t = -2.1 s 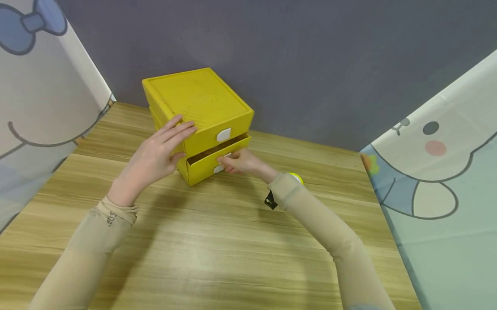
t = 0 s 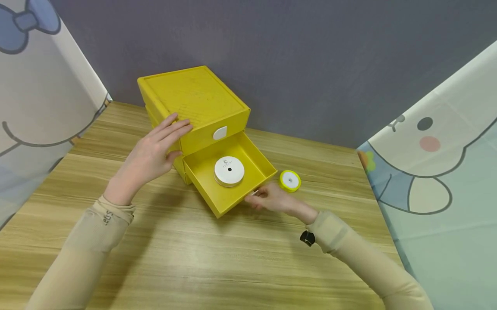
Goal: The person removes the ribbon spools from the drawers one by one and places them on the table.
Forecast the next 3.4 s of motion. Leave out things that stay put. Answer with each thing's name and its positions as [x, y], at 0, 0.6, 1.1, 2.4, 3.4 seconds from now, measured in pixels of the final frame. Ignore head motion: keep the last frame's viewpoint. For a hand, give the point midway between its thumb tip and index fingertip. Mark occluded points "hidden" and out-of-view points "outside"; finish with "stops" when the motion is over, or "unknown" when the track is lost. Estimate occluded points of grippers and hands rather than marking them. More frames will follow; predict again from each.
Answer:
cream ribbon spool: [229, 171] [229, 171] [229, 171] [228, 171] [266, 148]
right hand: [247, 205] [264, 189] [241, 163] [215, 176] [260, 149]

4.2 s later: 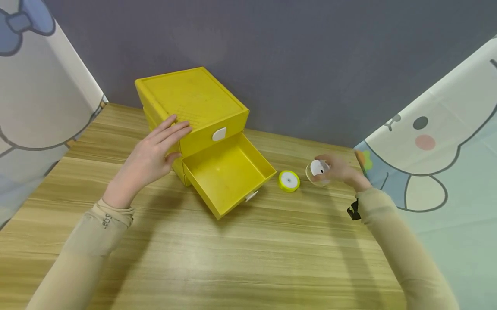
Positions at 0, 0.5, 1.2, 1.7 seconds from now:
cream ribbon spool: [318, 172] [316, 184] stops
right hand: [316, 170] [313, 182] stops

